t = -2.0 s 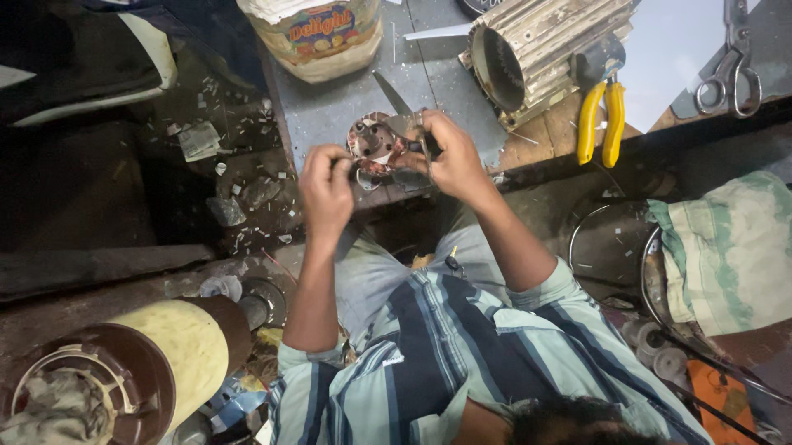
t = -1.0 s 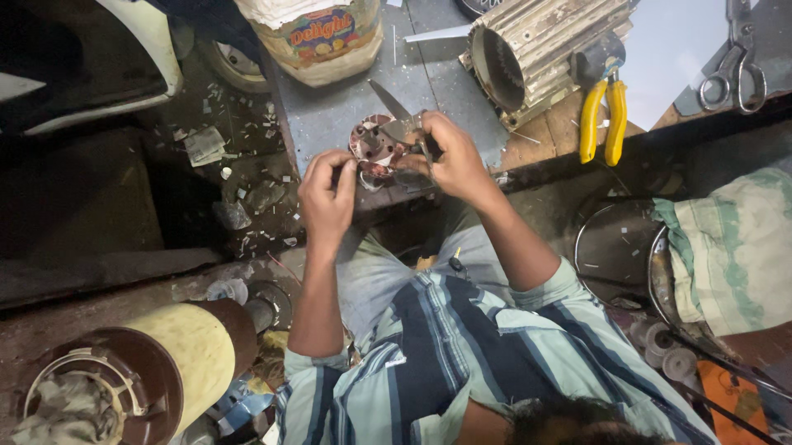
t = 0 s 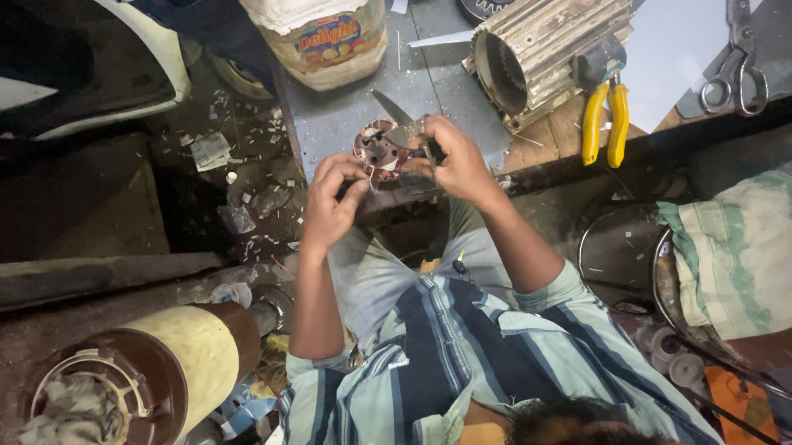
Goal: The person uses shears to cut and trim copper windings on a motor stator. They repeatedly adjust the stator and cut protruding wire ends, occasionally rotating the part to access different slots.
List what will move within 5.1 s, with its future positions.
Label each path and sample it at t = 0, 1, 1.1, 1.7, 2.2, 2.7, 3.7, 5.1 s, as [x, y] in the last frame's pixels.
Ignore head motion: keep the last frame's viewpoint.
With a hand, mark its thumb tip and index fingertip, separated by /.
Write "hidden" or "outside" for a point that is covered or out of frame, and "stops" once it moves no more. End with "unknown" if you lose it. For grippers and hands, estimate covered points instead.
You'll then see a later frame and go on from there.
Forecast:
large metal shears: [411, 130] [409, 130] [409, 130] [406, 132] [408, 136] [408, 133] [415, 131] [487, 125]
left hand: [364, 183]/[360, 176] [359, 188]/[352, 180] [360, 189]/[352, 181] [352, 172]/[348, 164] [285, 173]/[281, 167] [376, 185]/[354, 146] [368, 187]/[366, 179] [344, 160]/[343, 153]
right hand: [402, 168]/[422, 144] [400, 170]/[423, 140] [399, 169]/[422, 139] [402, 168]/[419, 147] [401, 173]/[422, 148] [400, 171]/[421, 144] [402, 168]/[421, 143] [420, 146]/[450, 140]

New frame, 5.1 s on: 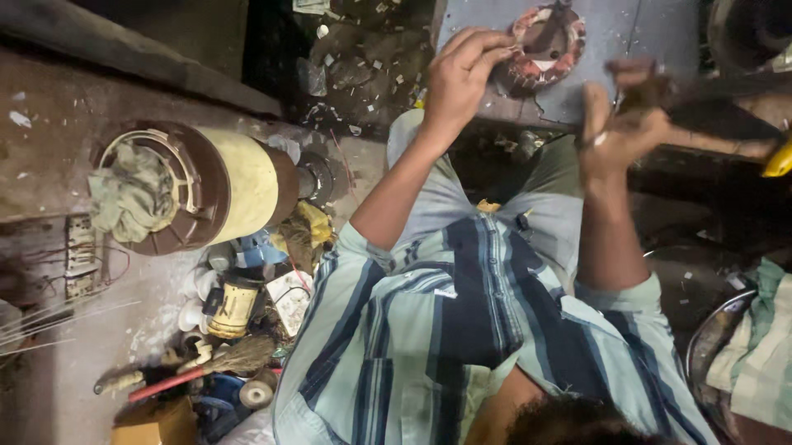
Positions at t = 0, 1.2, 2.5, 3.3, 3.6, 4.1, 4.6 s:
large metal shears: [693, 87] [503, 133] [516, 129] [514, 130] [626, 113] [672, 45] [618, 39]
copper-wound motor stator: [546, 46] [546, 60] [546, 60] [546, 60] [546, 60] [546, 60] [535, 64]
left hand: [497, 52]/[502, 42] [497, 51]/[498, 40] [506, 72]/[514, 66] [506, 63]/[504, 61] [451, 49]/[456, 50] [464, 70]/[462, 55] [495, 80]/[500, 65]
right hand: [591, 77]/[629, 86] [502, 195]/[492, 201] [519, 182]/[512, 196] [507, 191]/[505, 194] [535, 181]/[567, 184] [608, 64]/[642, 48] [580, 78]/[610, 60]

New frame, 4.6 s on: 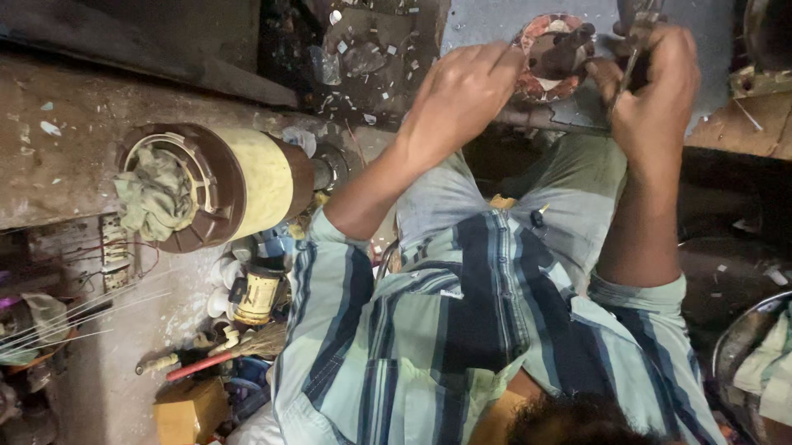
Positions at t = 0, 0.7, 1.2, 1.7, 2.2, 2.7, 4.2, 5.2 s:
large metal shears: [641, 30] [650, 19] [610, 44] [608, 51] [609, 50] [604, 54] [607, 52] [611, 47]
copper-wound motor stator: [551, 57] [562, 50] [556, 67] [555, 73] [549, 72] [542, 75] [549, 69] [547, 61]
left hand: [506, 77]/[512, 62] [514, 65]/[525, 47] [542, 62]/[540, 48] [560, 63]/[556, 55] [535, 77]/[527, 76] [519, 73]/[513, 62] [525, 77]/[529, 64] [503, 84]/[504, 68]
right hand: [599, 73]/[632, 53] [609, 66]/[639, 48] [599, 77]/[628, 58] [595, 87]/[620, 67] [595, 83]/[628, 67] [588, 88]/[625, 73] [591, 86]/[624, 68] [579, 82]/[612, 77]

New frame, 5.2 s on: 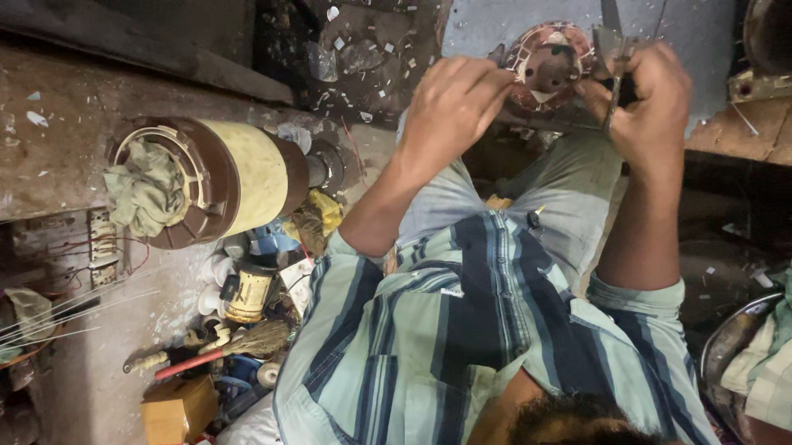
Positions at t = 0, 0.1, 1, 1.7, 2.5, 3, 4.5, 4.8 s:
large metal shears: [614, 56] [613, 56] [604, 55] [577, 73] [590, 65] [677, 61] [591, 86] [593, 85]
copper-wound motor stator: [549, 67] [549, 67] [545, 69] [559, 80] [544, 86] [578, 82] [562, 91] [563, 89]
left hand: [506, 90]/[507, 74] [503, 90]/[503, 77] [506, 91]/[500, 79] [539, 86]/[535, 77] [474, 39]/outside [570, 87]/[607, 64] [542, 134]/[551, 107] [543, 126]/[555, 106]
right hand: [582, 90]/[614, 85] [584, 92]/[613, 85] [576, 94]/[612, 95] [595, 104]/[620, 82] [599, 103]/[625, 88] [617, 94]/[636, 90] [570, 125]/[617, 91] [570, 125]/[614, 89]

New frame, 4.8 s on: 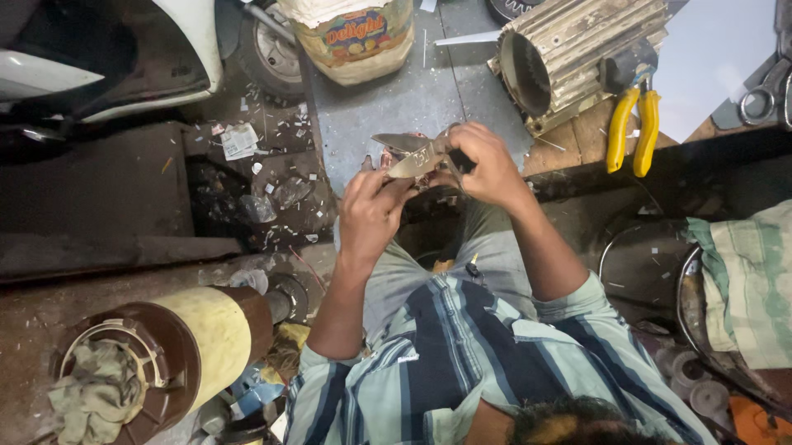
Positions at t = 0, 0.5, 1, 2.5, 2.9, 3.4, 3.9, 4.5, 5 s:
left hand: [410, 193]/[408, 177] [409, 194]/[406, 179] [410, 192]/[401, 180] [405, 195]/[401, 184] [401, 198]/[404, 184] [378, 200]/[403, 174] [408, 202]/[406, 175] [417, 196]/[414, 175] [417, 194]/[410, 173]

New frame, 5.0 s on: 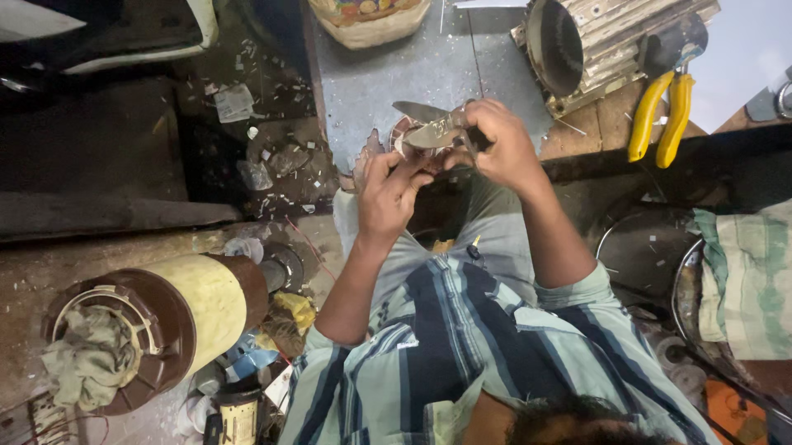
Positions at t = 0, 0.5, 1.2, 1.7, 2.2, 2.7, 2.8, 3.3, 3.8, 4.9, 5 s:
left hand: [427, 178]/[421, 156] [381, 177]/[377, 154] [388, 178]/[384, 163] [374, 168]/[371, 153] [393, 149]/[387, 142] [404, 161]/[407, 151] [398, 163]/[404, 152] [382, 185]/[398, 163] [411, 175]/[405, 158] [396, 156]/[390, 151] [402, 164]/[395, 157]

